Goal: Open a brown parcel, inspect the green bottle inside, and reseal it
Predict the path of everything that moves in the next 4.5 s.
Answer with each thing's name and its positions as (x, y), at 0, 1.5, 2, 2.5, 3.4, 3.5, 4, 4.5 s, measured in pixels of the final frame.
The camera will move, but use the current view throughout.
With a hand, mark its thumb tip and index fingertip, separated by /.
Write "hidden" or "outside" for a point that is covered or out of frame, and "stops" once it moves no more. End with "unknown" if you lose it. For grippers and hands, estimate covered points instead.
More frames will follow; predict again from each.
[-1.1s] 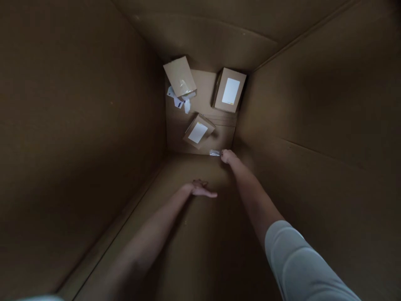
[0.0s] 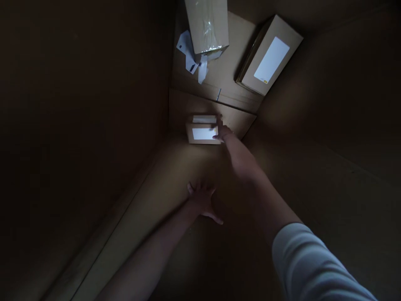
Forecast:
brown parcel with white labels: (204, 130) (205, 138) (214, 155) (259, 234) hidden hidden outside outside
right hand: (214, 138)/(218, 115) (221, 150)/(222, 139) unknown

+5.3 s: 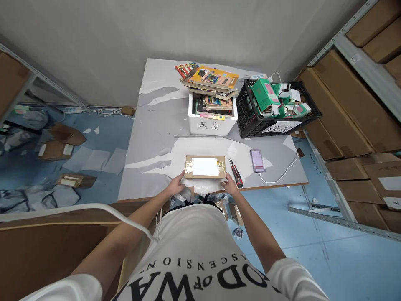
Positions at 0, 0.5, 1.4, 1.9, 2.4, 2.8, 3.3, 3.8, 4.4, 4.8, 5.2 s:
right hand: (221, 183)/(221, 172) (218, 177)/(217, 170) (221, 175)/(217, 169) (217, 184)/(217, 170) (219, 179)/(216, 173) (223, 168)/(222, 175) (225, 169)/(221, 170) (219, 180)/(218, 173) (219, 167)/(219, 171) (223, 172)/(221, 171) (216, 182)/(217, 173)

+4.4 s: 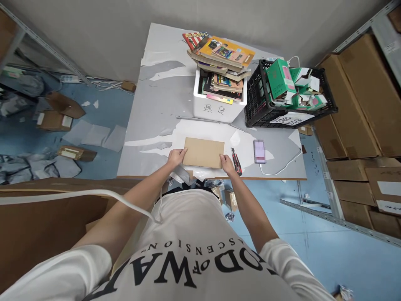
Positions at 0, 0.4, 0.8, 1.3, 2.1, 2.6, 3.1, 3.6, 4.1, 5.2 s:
red and black utility knife: (237, 162) (237, 162) (237, 162) (237, 162) (236, 158) (211, 141) (198, 147) (193, 148) (209, 152) (232, 162)
right hand: (221, 154)/(220, 158) (223, 160)/(221, 159) (216, 169)/(217, 160) (222, 156)/(222, 161) (236, 162)/(237, 160) (217, 150)/(214, 138) (206, 152)/(191, 147) (206, 152)/(192, 145) (220, 155)/(206, 149) (230, 167)/(232, 158)

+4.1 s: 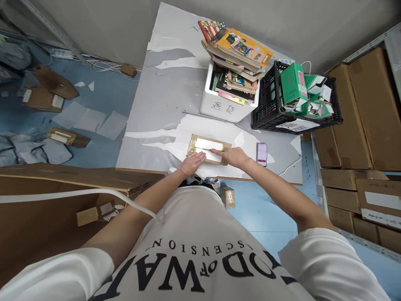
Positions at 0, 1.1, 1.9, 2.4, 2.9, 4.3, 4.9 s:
red and black utility knife: (217, 152) (244, 166) (245, 173) (240, 167) (240, 133) (247, 142) (252, 162)
left hand: (200, 162)/(207, 158) (207, 163)/(209, 139) (208, 164)/(209, 139) unknown
right hand: (227, 156)/(213, 148) (235, 169)/(237, 159) (242, 181)/(239, 169) (233, 167)/(232, 166) (234, 131)/(233, 131) (235, 142)/(236, 139) (234, 166)/(237, 154)

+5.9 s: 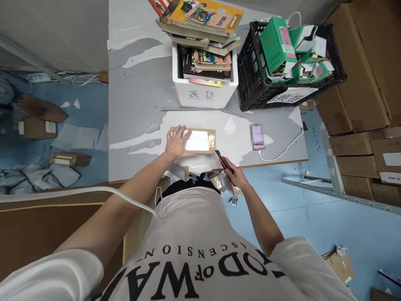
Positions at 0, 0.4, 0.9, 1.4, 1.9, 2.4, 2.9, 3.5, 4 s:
red and black utility knife: (225, 165) (233, 155) (224, 158) (212, 162) stops
left hand: (195, 156)/(190, 132) (190, 152)/(190, 139) (186, 164)/(188, 150) (186, 169)/(187, 152) (171, 157)/(172, 131) (167, 153)/(173, 134) (186, 150)/(184, 144) (180, 152)/(179, 137) (187, 152)/(184, 143)
right hand: (225, 172)/(224, 161) (234, 162)/(235, 152) (198, 142)/(198, 128) (193, 120)/(197, 116) (187, 154)/(188, 138) (195, 163)/(192, 156) (203, 146)/(204, 143) (195, 148)/(201, 144) (192, 148)/(194, 143)

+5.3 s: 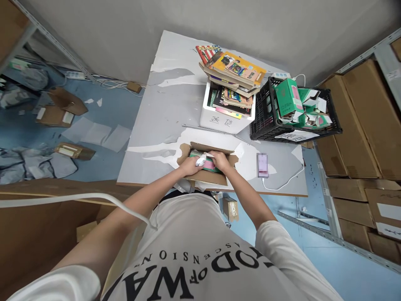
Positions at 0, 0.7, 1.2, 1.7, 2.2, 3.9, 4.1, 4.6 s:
crumpled white packing paper: (201, 161) (203, 154) (205, 162) (206, 164) (206, 166) hidden (154, 165) (154, 165)
green and pink product box: (206, 162) hidden hidden (198, 157) hidden (200, 172) (195, 169) (192, 167)
left hand: (202, 167)/(201, 163) (206, 161)/(204, 155) (202, 168)/(203, 165) (201, 170)/(203, 167) (204, 173)/(204, 169) unknown

